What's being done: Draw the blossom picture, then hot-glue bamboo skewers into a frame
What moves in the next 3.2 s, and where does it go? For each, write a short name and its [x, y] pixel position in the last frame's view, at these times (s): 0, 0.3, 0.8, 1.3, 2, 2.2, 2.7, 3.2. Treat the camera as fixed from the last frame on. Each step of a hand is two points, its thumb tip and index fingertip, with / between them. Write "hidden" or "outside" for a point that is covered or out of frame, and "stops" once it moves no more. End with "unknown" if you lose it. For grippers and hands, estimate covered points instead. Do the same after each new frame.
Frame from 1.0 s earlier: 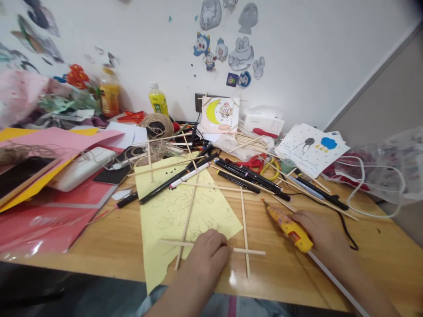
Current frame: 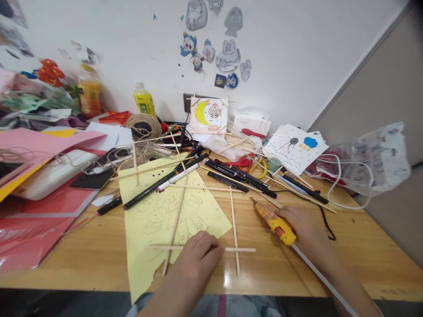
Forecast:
yellow hot glue gun: [278, 226] [278, 226] [279, 226] [279, 227] [280, 227] [279, 226] [282, 229] [250, 221]
left hand: [220, 257]/[229, 252] [220, 256]/[229, 253] [220, 255]/[228, 253] [221, 255]/[227, 254] [221, 254]/[225, 258] [221, 255]/[226, 256] [214, 260]/[224, 248] [150, 249]/[161, 239]
right hand: [280, 223]/[274, 217] [278, 223]/[274, 217] [278, 224]/[274, 218] [279, 225]/[274, 218] [280, 223]/[274, 218] [280, 224]/[275, 219] [281, 226]/[275, 218] [241, 235]/[234, 219]

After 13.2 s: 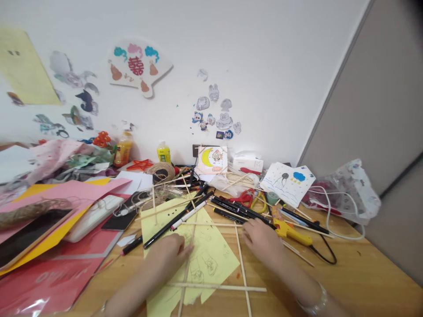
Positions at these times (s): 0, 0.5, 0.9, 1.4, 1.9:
bamboo skewer crossbar: [215, 287] [215, 287] [215, 287] [215, 284] [214, 308]
square bamboo skewer frame: [215, 254] [215, 255] [215, 255] [215, 251] [215, 264]
left hand: [188, 245]/[181, 258] [190, 244]/[186, 256] [188, 245]/[184, 256] [191, 243]/[183, 251] [195, 252]/[185, 260]
right hand: [247, 233]/[246, 237] [244, 222]/[243, 225] [244, 221]/[243, 224] [243, 219]/[243, 222] [246, 227]/[246, 232]

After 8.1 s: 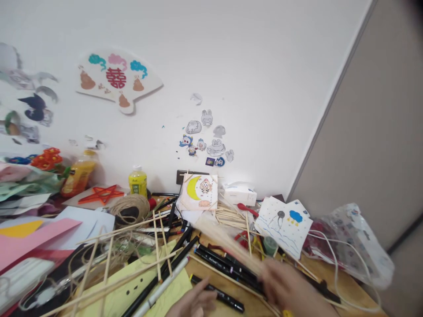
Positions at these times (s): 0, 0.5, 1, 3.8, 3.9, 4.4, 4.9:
bunch of bamboo skewers: [235, 248] [178, 268] [169, 257] hidden hidden [170, 261] [171, 266]
right hand: [259, 271]/[257, 285] [228, 222]/[228, 216] [227, 218]/[228, 212] unknown

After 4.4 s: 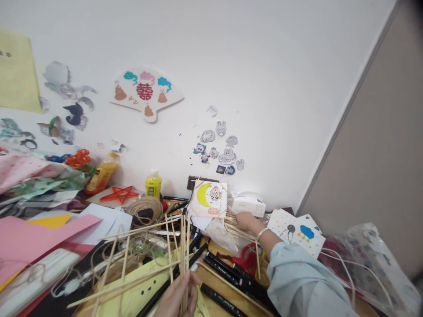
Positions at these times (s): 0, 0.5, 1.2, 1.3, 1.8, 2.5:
bunch of bamboo skewers: [184, 266] [185, 271] [192, 291] [196, 300] outside outside
single bamboo skewer: hidden hidden [248, 292] [223, 307] outside hidden
left hand: [190, 271]/[199, 284] [189, 270]/[198, 284] [201, 284]/[211, 274] [204, 290]/[215, 278] [217, 313]/[221, 316] outside
right hand: [235, 225]/[235, 221] [237, 227]/[237, 223] [250, 298]/[250, 313] outside outside/[211, 312] [243, 294]/[226, 285]

